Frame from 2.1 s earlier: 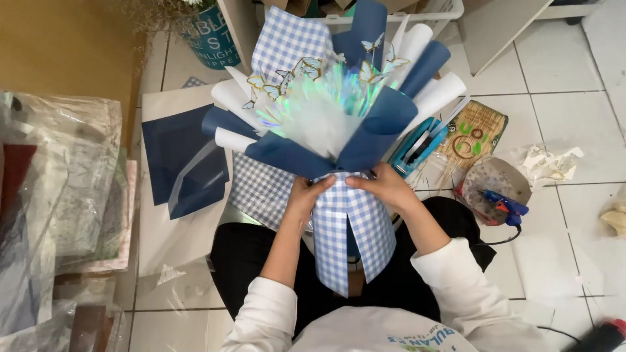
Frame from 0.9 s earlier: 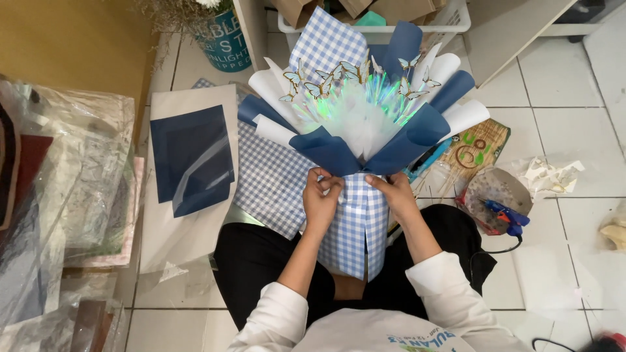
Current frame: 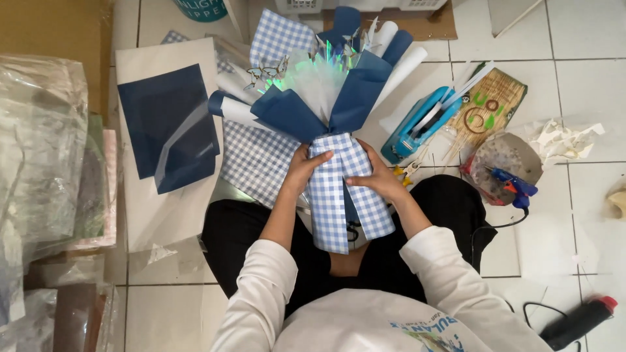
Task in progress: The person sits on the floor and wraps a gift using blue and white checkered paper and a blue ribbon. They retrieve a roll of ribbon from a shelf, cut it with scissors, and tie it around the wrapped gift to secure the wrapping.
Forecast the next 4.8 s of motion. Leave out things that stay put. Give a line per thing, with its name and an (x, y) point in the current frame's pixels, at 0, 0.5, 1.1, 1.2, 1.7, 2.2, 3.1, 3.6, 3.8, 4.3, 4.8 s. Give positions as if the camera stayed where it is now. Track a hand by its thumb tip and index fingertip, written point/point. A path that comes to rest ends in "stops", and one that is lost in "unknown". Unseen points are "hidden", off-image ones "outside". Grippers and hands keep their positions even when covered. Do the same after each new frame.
blue and white wrapped bouquet: (328, 127) (332, 133) (331, 133) (333, 134) (333, 134) (338, 129) (330, 122) (341, 134) (340, 134) (348, 141) (325, 130)
left hand: (338, 154)/(325, 141) (338, 160)/(313, 149) (352, 190)/(335, 164) (355, 199)/(344, 171) (328, 187)/(311, 168) (348, 141)/(331, 143) (329, 156)/(320, 138) (352, 192)/(326, 161) (350, 189)/(332, 159) (355, 177)/(332, 152) (333, 160)/(318, 147)
right hand: (341, 184)/(354, 142) (344, 180)/(358, 147) (345, 176)/(360, 150) (349, 178)/(362, 153) (355, 175)/(355, 169) (342, 163)/(353, 148) (374, 168)/(378, 157) (348, 186)/(363, 159) (344, 185)/(360, 157) (345, 185)/(358, 156) (338, 150)/(341, 142)

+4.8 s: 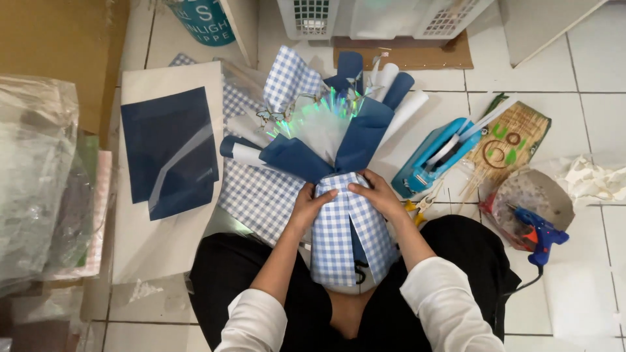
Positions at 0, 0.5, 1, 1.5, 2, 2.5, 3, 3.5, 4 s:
blue and white wrapped bouquet: (333, 161) (335, 156) (337, 160) (335, 149) stops
left hand: (339, 195)/(324, 180) (348, 181)/(323, 169) (315, 187)/(311, 180) (318, 178)/(314, 175) (337, 186)/(339, 179) (460, 199)/(467, 196) (457, 188)/(452, 184) (472, 181)/(468, 180) (470, 190)/(481, 179)
right hand: (345, 184)/(349, 175) (346, 185)/(357, 168) (354, 179)/(363, 169) (398, 177)/(397, 166) (463, 196)/(457, 199) (487, 194)/(483, 192) (491, 193)/(487, 191) (487, 185)/(481, 181) (473, 187)/(471, 186)

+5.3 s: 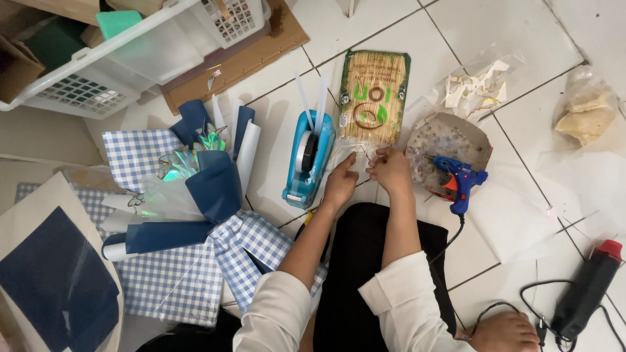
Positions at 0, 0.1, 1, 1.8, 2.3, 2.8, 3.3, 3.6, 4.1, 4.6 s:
left hand: (355, 173)/(353, 154) (357, 176)/(354, 158) (368, 183)/(362, 160) (374, 197)/(365, 161) (351, 237)/(358, 230) (125, 305)/(121, 298) (131, 293)/(128, 286) (140, 294)/(138, 289) outside outside
right hand: (377, 160)/(376, 154) (376, 160)/(376, 151) (373, 167)/(370, 171) (375, 172)/(372, 173) (364, 159)/(368, 152) (12, 343)/(24, 328) outside outside outside outside

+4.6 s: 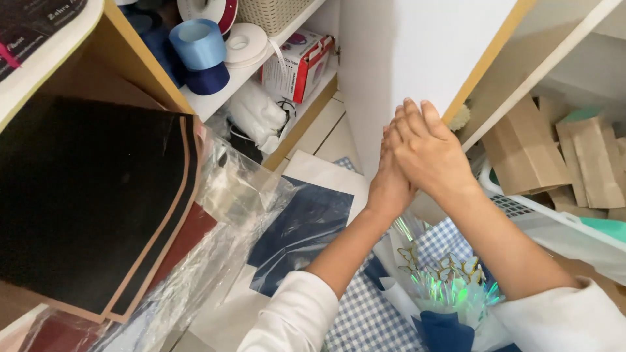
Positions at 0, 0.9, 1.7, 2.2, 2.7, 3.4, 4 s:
yellow cabinet door with white inside: (416, 73) (445, 67) outside stops
left hand: (421, 174)/(402, 132) (273, 125)/(282, 111) (232, 92)/(238, 83) (232, 96)/(233, 87) (236, 102)/(237, 92) (239, 106)/(239, 94) (240, 107)/(240, 98)
right hand: (398, 134)/(395, 124) (415, 125)/(418, 115) outside unknown

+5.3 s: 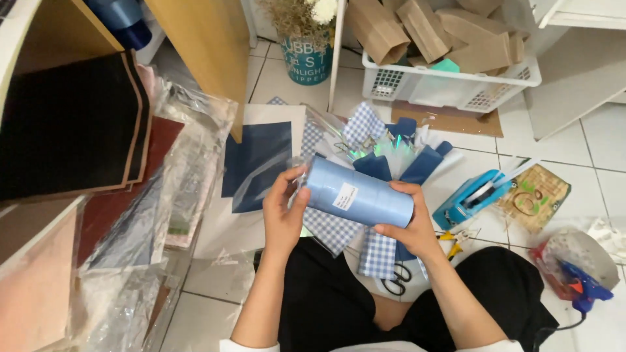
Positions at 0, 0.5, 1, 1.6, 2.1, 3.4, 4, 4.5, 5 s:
yellow cabinet door with white inside: (201, 49) (201, 49) (201, 49) (201, 49) (201, 49) (201, 49) (201, 49) outside outside
stack of light blue ribbon rolls: (357, 194) (410, 182) (433, 216) (395, 229) (341, 219) (334, 220) (270, 176) (220, 126) (172, 63)
light blue ribbon roll: hidden hidden (371, 274) (371, 274) (371, 274) (367, 273) (212, 106) (127, 31) outside
left hand: (315, 189)/(306, 175) (344, 210)/(350, 216) (317, 178)/(320, 183) (369, 228)/(350, 213) (353, 216)/(318, 195) (346, 232)/(323, 205) (285, 171)/(247, 158) (237, 133)/(199, 137) outside
right hand: (372, 229)/(391, 189) (437, 204)/(439, 190) (457, 207)/(423, 203) (411, 220)/(389, 225) (390, 271)/(380, 238) (355, 281)/(363, 258) (209, 121)/(213, 105) (154, 25)/(148, 23) outside

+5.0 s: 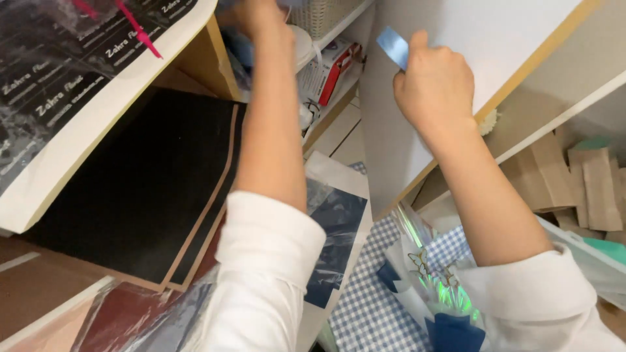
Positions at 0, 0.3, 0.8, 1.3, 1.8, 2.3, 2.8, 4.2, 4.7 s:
yellow cabinet door with white inside: (455, 68) (456, 58) (445, 45) (445, 45) (403, 105) (417, 104) (469, 63) (342, 171) (342, 171)
stack of light blue ribbon rolls: (288, 141) (275, 82) outside outside outside outside outside hidden hidden
light blue ribbon roll: (393, 47) (363, 76) (352, 145) (343, 204) (343, 204) outside hidden hidden hidden
left hand: outside/(240, 1) (240, 5)/(218, 8) (246, 26)/(239, 26) (276, 42)/(252, 30) (375, 255)/(366, 229) outside (259, 25)/(275, 47) outside outside
right hand: (412, 75)/(422, 64) (373, 84)/(391, 80) (341, 14)/outside (327, 99)/(333, 59) (367, 176)/(356, 160) (384, 188)/(373, 165) (409, 189)/(408, 174) outside outside

